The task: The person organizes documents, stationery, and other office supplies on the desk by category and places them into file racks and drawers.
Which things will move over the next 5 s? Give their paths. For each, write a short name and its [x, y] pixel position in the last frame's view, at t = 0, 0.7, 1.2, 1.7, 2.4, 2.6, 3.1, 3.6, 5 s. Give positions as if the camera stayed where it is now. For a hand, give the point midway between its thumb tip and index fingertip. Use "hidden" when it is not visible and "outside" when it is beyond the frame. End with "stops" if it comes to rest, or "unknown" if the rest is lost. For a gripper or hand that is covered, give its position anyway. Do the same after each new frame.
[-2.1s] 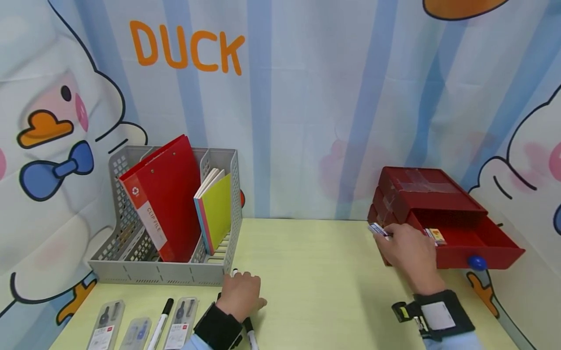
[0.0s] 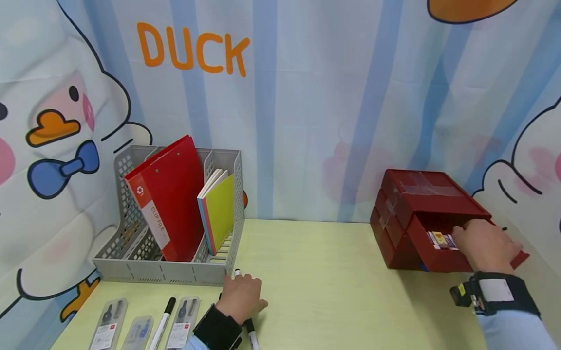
red drawer with blue knob: [465, 243] [466, 243] [459, 233] [443, 219] stops
red drawer with blue knob: hidden hidden hidden [433, 244] [435, 244] [442, 252] [453, 266] hidden [452, 266]
white marker with black cap: [238, 281] [238, 281] [238, 281] [238, 281] [238, 281] [238, 281] [238, 281] [238, 281] [252, 287]
left hand: [263, 290] [265, 291] [264, 292] [260, 293] [258, 293] [259, 293] [257, 291] [250, 290] [246, 287]
right hand: [451, 233] [470, 263] [455, 251] [435, 232] [427, 245] [434, 261] [453, 286] unknown

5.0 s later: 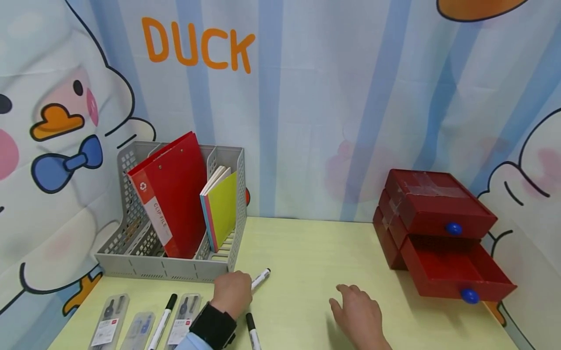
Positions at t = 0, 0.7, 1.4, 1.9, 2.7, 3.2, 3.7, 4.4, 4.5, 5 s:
white marker with black cap: [253, 285] [292, 308] [347, 272] [404, 257] [426, 249] hidden hidden hidden hidden hidden
left hand: [247, 285] [284, 300] [263, 286] [262, 287] [262, 288] [260, 287] [253, 286] [252, 295] [252, 298] [254, 304]
right hand: [329, 286] [304, 304] [351, 279] [401, 270] [420, 259] unknown

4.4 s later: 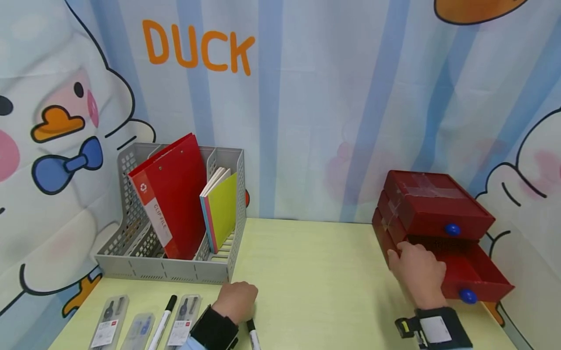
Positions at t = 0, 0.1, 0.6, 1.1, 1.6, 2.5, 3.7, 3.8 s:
white marker with black cap: [254, 336] [254, 336] [257, 336] [284, 328] [292, 314] [315, 298] [417, 254] [425, 255]
left hand: [252, 296] [252, 299] [253, 305] [257, 302] [272, 300] [266, 286] stops
right hand: [384, 248] [375, 252] [339, 284] [318, 295] [300, 308] [321, 301] [407, 262] [414, 262]

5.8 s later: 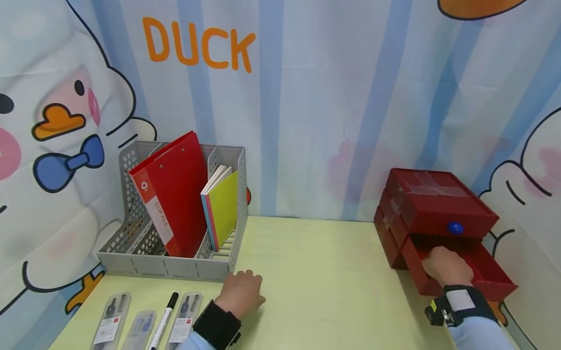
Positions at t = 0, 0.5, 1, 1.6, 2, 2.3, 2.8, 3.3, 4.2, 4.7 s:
white marker with black cap: hidden hidden [220, 320] [219, 319] [231, 310] [247, 301] [281, 296] [301, 281] [350, 265] [387, 257]
left hand: [261, 285] [247, 274] [232, 282] [228, 291] [241, 285] [255, 275] [280, 271] [277, 271] [262, 278] [262, 281]
right hand: [415, 260] [403, 250] [358, 263] [338, 283] [335, 286] [323, 288] [280, 293] [296, 283] [349, 270] [385, 263]

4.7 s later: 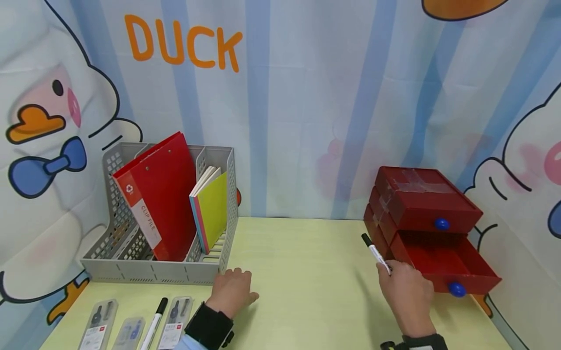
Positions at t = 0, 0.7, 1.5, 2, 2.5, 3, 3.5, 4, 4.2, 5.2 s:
white marker with black cap: [377, 255] [430, 252] [420, 246] [415, 250] [411, 254] [412, 256] stops
left hand: [253, 282] [253, 283] [253, 284] [251, 283] [251, 283] [243, 285] [224, 285] [181, 284] [173, 285] [181, 277]
right hand: [375, 261] [423, 263] [414, 253] unknown

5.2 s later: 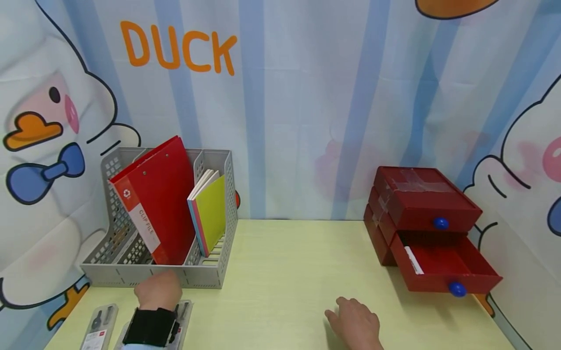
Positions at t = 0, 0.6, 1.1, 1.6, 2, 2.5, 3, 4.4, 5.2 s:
white marker with black cap: hidden hidden [265, 308] [281, 298] [288, 294] [308, 290] [347, 269] [427, 247] [415, 253]
left hand: [180, 280] [228, 272] [257, 268] [273, 270] [271, 269] [258, 273] [256, 277] [257, 284] [266, 290]
right hand: [328, 301] [322, 303] [310, 300] [286, 298] [294, 299] [311, 293] [349, 275] [422, 255] [414, 259]

